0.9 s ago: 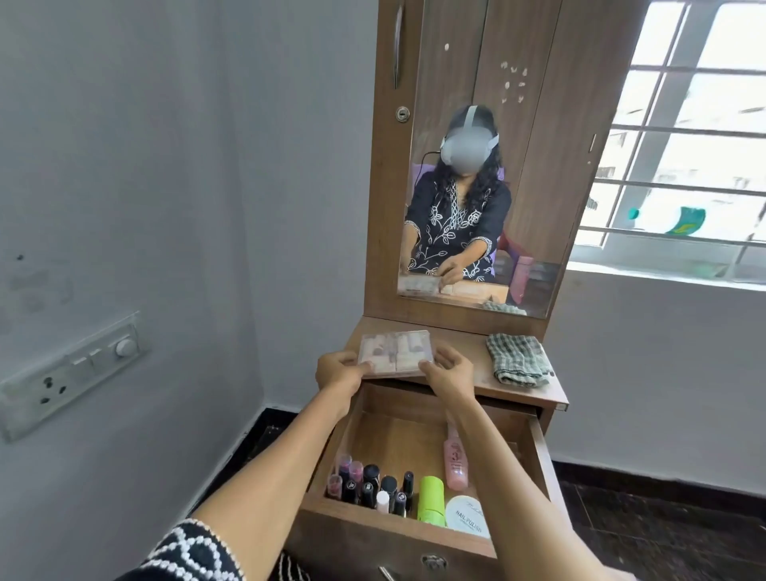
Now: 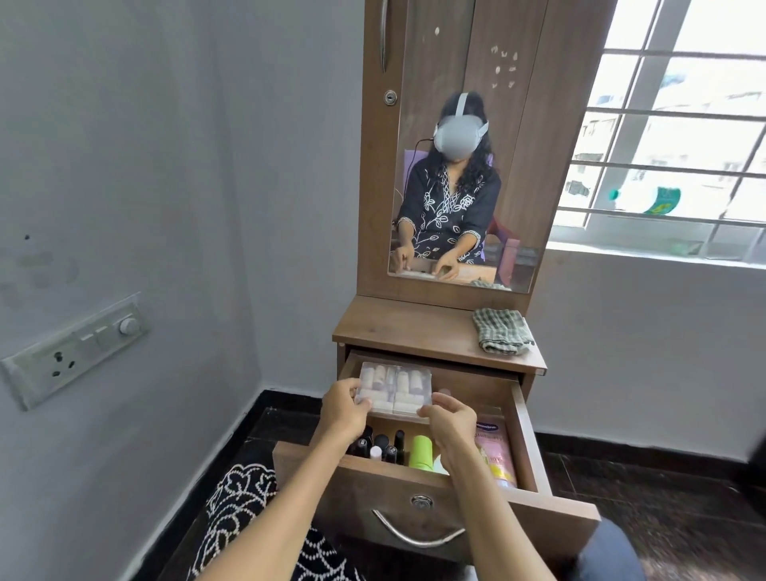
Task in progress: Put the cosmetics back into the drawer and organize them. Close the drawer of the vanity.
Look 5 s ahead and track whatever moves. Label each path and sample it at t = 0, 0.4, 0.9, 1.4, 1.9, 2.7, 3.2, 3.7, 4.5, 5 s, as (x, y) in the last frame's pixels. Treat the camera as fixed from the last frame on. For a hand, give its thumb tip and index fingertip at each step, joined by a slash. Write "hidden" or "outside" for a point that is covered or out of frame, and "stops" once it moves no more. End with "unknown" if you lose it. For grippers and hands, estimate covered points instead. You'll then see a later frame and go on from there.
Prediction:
left hand: (366, 399)/(357, 379) (366, 400)/(356, 381) (364, 384)/(364, 374) (361, 390)/(362, 379) (359, 390)/(363, 387) (363, 399)/(366, 397) (367, 404)/(367, 402) (364, 401)/(361, 388) unknown
right hand: (420, 413)/(430, 398) (419, 417)/(429, 400) (413, 409)/(423, 395) (405, 419)/(413, 402) (407, 425)/(416, 409) (409, 431)/(417, 413) stops

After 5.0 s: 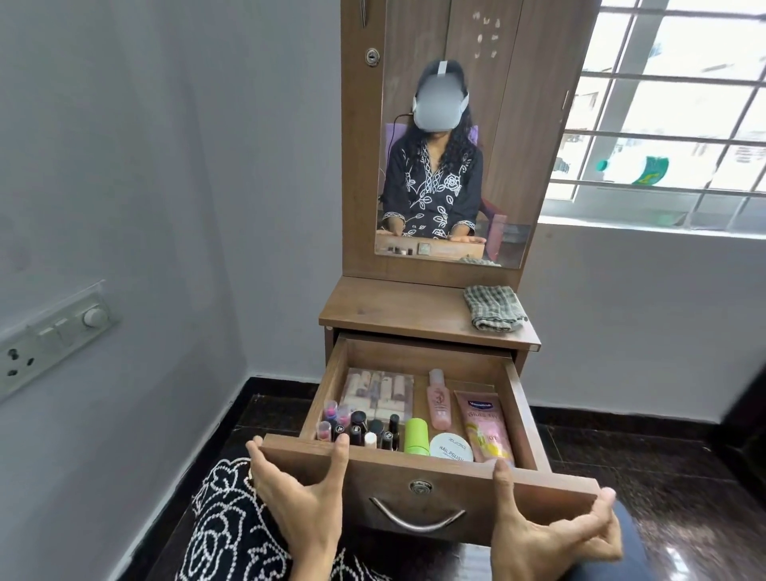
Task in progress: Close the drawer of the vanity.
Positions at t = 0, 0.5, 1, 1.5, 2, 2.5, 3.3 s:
wooden drawer with metal handle: (420, 483) (420, 472) (420, 461) (422, 425) (424, 398) (423, 379) (423, 360)

